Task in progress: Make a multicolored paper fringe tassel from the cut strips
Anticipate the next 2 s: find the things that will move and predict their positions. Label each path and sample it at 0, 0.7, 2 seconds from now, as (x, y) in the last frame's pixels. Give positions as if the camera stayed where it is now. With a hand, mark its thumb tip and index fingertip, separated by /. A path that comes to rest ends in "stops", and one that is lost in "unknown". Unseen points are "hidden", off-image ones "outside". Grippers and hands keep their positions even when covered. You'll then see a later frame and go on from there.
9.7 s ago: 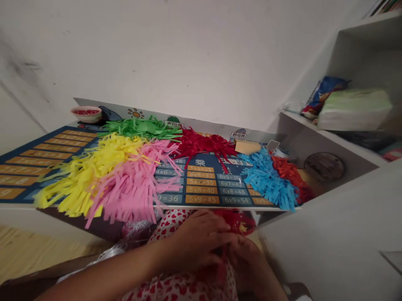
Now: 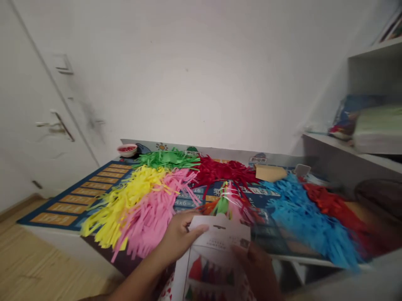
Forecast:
white printed packaging card: (212, 259) (212, 256) (199, 294)
left hand: (208, 224)/(206, 227) (203, 244)/(192, 249) (187, 296)/outside
right hand: (235, 244)/(229, 242) (219, 262)/(218, 249) outside/(189, 268)

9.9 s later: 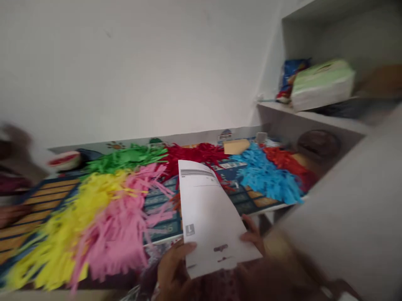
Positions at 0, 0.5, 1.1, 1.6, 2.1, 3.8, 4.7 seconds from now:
white printed packaging card: (209, 219) (190, 201) (185, 200) (181, 190) (182, 191) (181, 295) (220, 236)
left hand: (198, 272)/(191, 249) (184, 249)/(181, 246) (181, 253)/(181, 248) (185, 249)/(184, 247) (189, 252)/(185, 253) (188, 264)/(183, 280) (196, 235)/(195, 231)
right hand: (231, 259)/(241, 241) (206, 229)/(221, 219) (206, 229)/(221, 216) (207, 226)/(225, 215) (208, 225)/(226, 215) (211, 244)/(217, 228) (242, 211)/(244, 214)

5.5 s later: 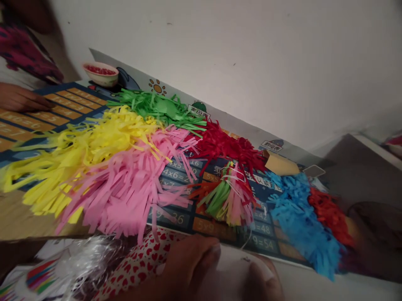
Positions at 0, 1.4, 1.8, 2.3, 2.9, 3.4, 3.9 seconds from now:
white printed packaging card: (232, 276) (244, 300) outside outside outside outside (222, 294)
left hand: (208, 255)/(214, 250) (234, 272)/(228, 239) (262, 298)/(252, 279) outside/(261, 289) (260, 291)/(242, 277) (221, 267)/(222, 271) (219, 264)/(213, 269)
right hand: (251, 259)/(248, 258) (262, 282)/(241, 264) outside/(249, 293) (270, 294)/outside (266, 288)/(244, 292) (249, 273)/(239, 270) (254, 265)/(247, 265)

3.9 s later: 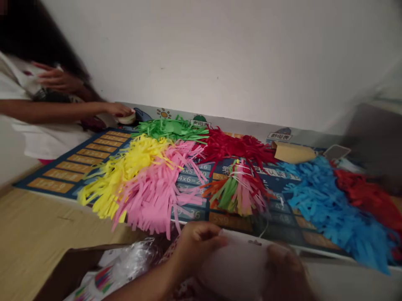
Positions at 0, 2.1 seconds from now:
right hand: (265, 245)/(262, 248) (310, 132)/(315, 131)

